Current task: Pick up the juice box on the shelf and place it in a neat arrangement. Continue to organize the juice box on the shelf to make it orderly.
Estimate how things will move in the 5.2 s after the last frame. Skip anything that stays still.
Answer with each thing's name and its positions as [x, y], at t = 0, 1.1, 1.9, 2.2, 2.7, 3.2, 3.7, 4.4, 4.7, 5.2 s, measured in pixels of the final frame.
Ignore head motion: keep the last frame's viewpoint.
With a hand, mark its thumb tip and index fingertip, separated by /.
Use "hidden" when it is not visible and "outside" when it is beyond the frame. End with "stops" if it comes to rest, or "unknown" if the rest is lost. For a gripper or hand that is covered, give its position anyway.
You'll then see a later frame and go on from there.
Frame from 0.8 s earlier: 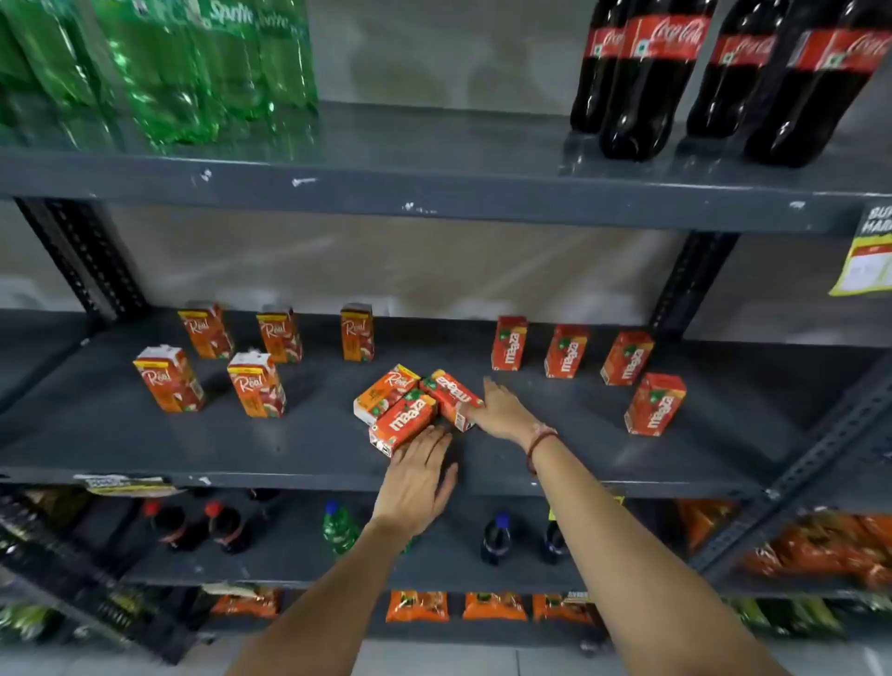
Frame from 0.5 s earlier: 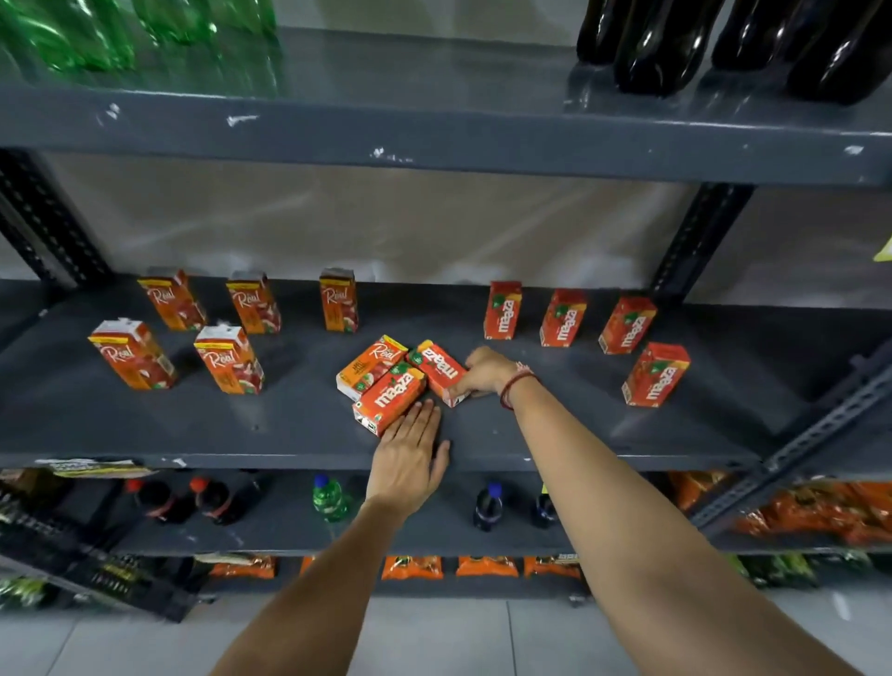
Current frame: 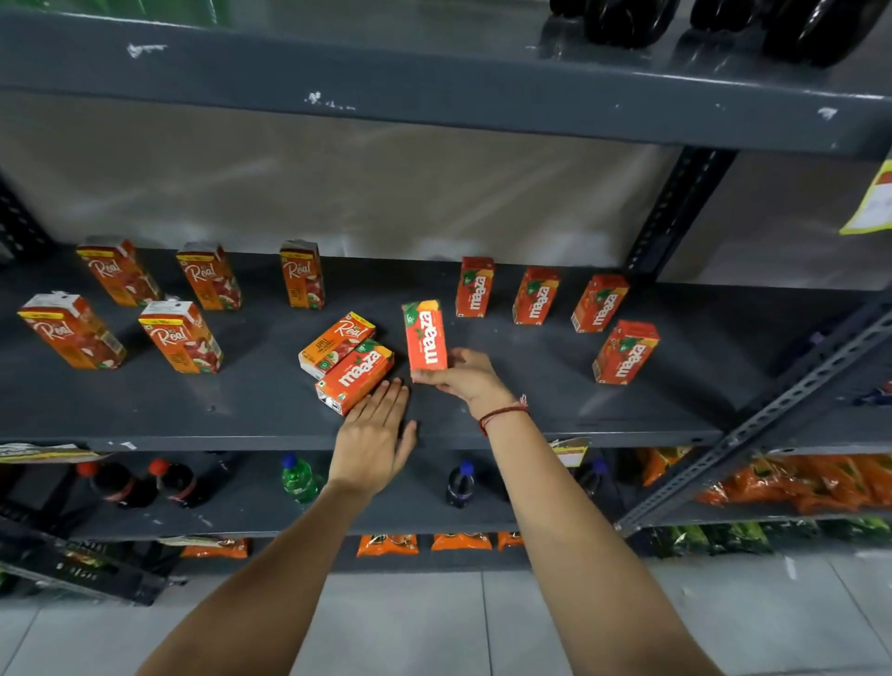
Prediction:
red Maaza juice box: [425, 336] [551, 344] stops
red Maaza juice box: [355, 376] [355, 376] [355, 376] [357, 369] [351, 360] [332, 362] [400, 349] [477, 341] stops
left hand: [412, 421]/[400, 393] [416, 413]/[400, 399] [353, 447]/[360, 430] [287, 434]/[286, 413] [302, 414]/[291, 390] [302, 416]/[292, 396] [301, 416]/[292, 397] [301, 416]/[292, 400] [301, 415]/[293, 398] [275, 411]/[270, 393]
right hand: [410, 380]/[430, 364] [531, 374]/[558, 359] [413, 380]/[425, 377] [310, 379]/[367, 379] [308, 379]/[356, 378] [307, 409]/[342, 376] [377, 390]/[409, 359] [461, 372]/[479, 342] [468, 382]/[487, 371] [294, 345]/[334, 352]

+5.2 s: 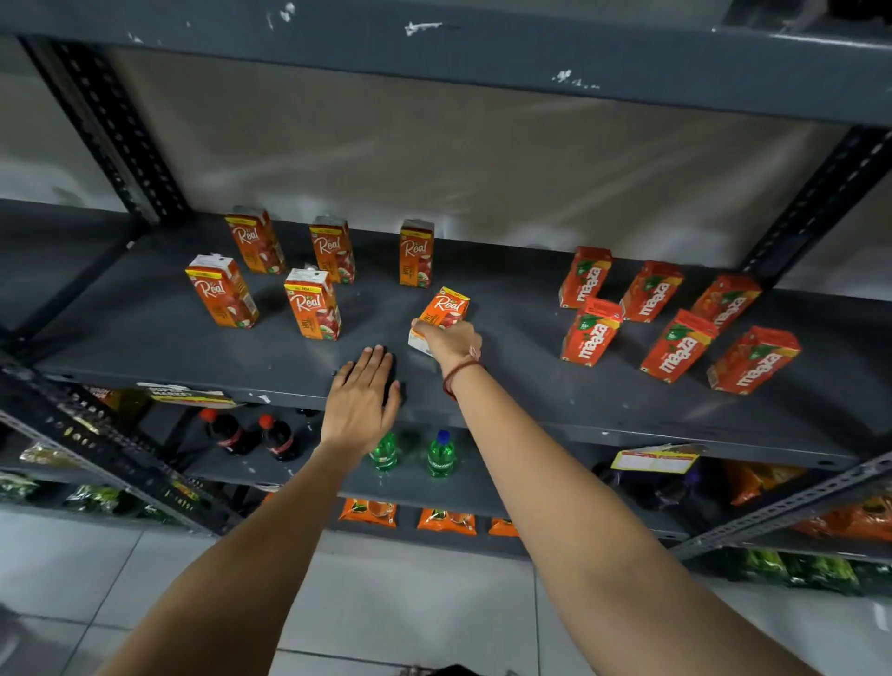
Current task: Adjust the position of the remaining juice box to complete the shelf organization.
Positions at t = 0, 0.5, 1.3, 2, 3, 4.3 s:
orange Real juice box: [440, 315] [414, 313] [417, 306] [411, 313] [398, 314] [398, 314]
left hand: [394, 382]/[384, 364] [388, 382]/[381, 366] [388, 382]/[380, 364] [393, 383]/[387, 364] [476, 393]/[467, 366] [605, 363]/[563, 338]
right hand: [412, 321]/[442, 331] [397, 338]/[421, 336] [401, 348]/[415, 332] [395, 345]/[413, 316] [607, 375]/[623, 377] [625, 372]/[663, 359]

